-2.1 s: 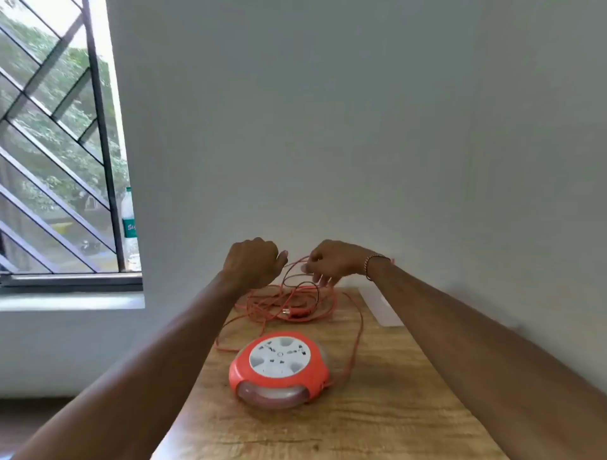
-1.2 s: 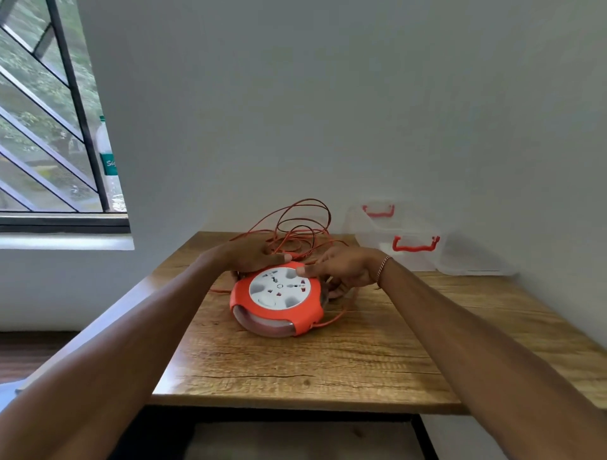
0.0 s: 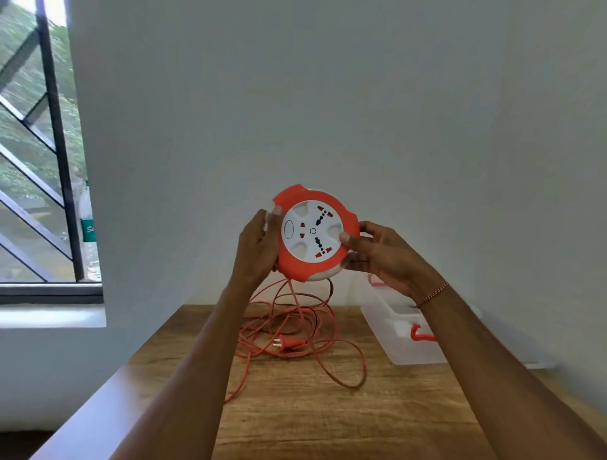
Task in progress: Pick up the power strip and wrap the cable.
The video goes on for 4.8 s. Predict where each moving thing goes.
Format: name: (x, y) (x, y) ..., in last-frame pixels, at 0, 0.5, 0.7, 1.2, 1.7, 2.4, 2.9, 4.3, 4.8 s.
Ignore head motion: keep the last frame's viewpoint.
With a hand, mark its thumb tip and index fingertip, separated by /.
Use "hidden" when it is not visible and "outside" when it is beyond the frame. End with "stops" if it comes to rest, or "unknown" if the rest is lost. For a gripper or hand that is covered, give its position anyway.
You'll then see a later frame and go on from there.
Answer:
round orange and white power strip reel with cable: (314, 232) (307, 241) (313, 243) (316, 235) (321, 237) (325, 237) (324, 237) (325, 236) (326, 233)
left hand: (277, 210)/(280, 228) (275, 212)/(275, 231) (282, 214)/(285, 228) (282, 209)/(288, 225) (286, 209)/(293, 221) (288, 209)/(295, 219) stops
right hand: (341, 236)/(341, 230) (332, 234)/(339, 202) (333, 250)/(309, 245) (326, 264)/(303, 228) (330, 246)/(317, 231) (317, 230)/(327, 206) (326, 269)/(306, 234) (327, 237)/(326, 217) (327, 271)/(313, 235)

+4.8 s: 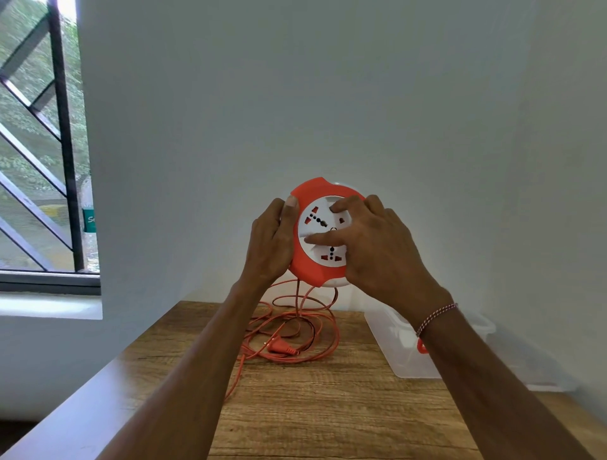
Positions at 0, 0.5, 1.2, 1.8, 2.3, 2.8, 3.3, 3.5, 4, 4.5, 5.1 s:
round orange and white power strip reel with cable: (329, 230) (329, 231) (325, 231) (329, 237) (332, 240) (333, 242) (332, 242) (332, 243) (332, 238) (334, 240) (336, 240)
right hand: (329, 273)/(315, 232) (318, 234)/(334, 199) (348, 215)/(354, 209) (338, 271)/(314, 245) (323, 255)/(323, 211) (313, 235)/(338, 210) (332, 270)/(312, 234) (327, 263)/(319, 220) (338, 239)/(335, 214) (330, 258)/(324, 216) (342, 244)/(329, 218)

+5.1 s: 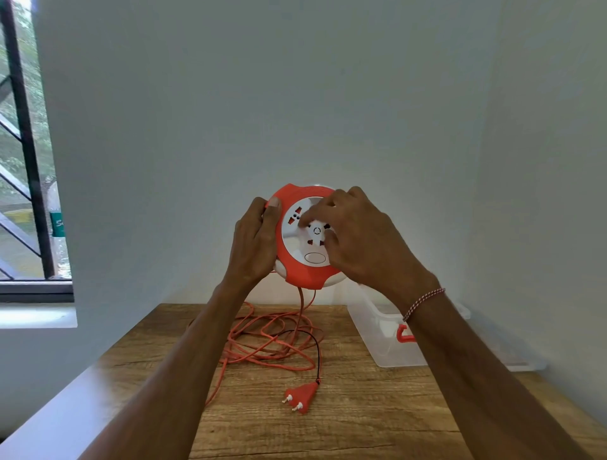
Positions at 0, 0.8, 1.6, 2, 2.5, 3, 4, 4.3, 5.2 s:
right hand: (319, 239)/(305, 214) (291, 230)/(317, 200) (307, 252)/(301, 208) (291, 234)/(317, 202) (320, 266)/(293, 230) (291, 241)/(314, 203) (302, 248)/(306, 204) (294, 238)/(313, 203) (298, 246)/(309, 203)

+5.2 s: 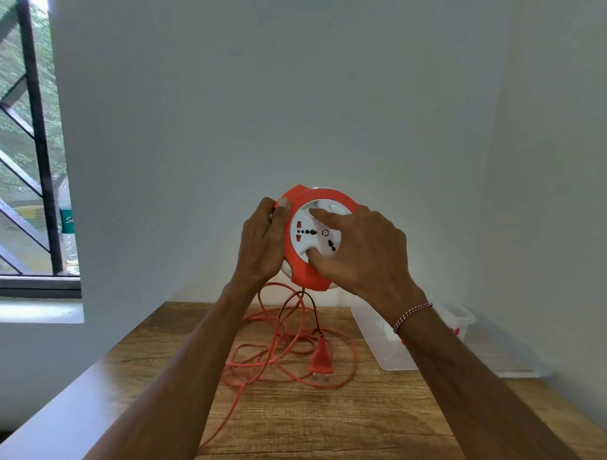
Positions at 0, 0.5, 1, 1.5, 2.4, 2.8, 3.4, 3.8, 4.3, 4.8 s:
right hand: (306, 247)/(318, 205) (325, 242)/(311, 222) (314, 252)/(311, 211) (327, 232)/(319, 211) (316, 231)/(322, 206) (322, 263)/(304, 225) (319, 232)/(324, 207) (321, 263)/(302, 227) (307, 228)/(328, 197) (326, 263)/(304, 229)

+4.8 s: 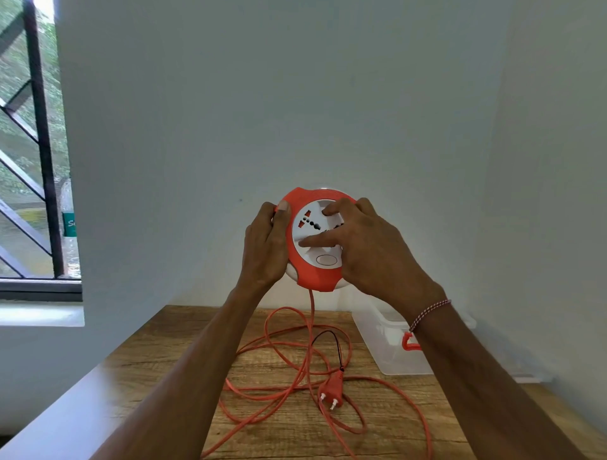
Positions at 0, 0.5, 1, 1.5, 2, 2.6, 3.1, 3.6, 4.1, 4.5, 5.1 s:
right hand: (327, 267)/(305, 233) (304, 244)/(323, 203) (331, 252)/(312, 230) (319, 263)/(310, 223) (306, 235)/(328, 205) (324, 261)/(307, 226) (305, 240)/(329, 208) (323, 269)/(304, 231) (305, 244)/(325, 208) (331, 267)/(309, 241) (306, 240)/(327, 201)

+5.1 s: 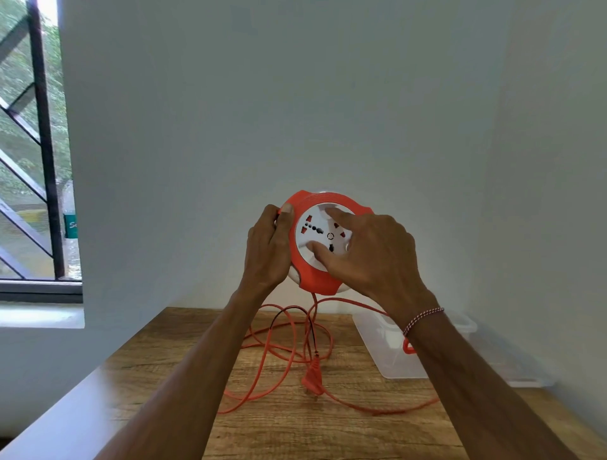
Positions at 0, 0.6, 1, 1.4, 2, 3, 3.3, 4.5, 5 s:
right hand: (308, 243)/(329, 204) (324, 270)/(306, 235) (307, 248)/(329, 208) (325, 244)/(320, 222) (320, 261)/(314, 220) (332, 266)/(310, 237) (323, 262)/(313, 222) (324, 260)/(316, 220) (311, 238)/(328, 205)

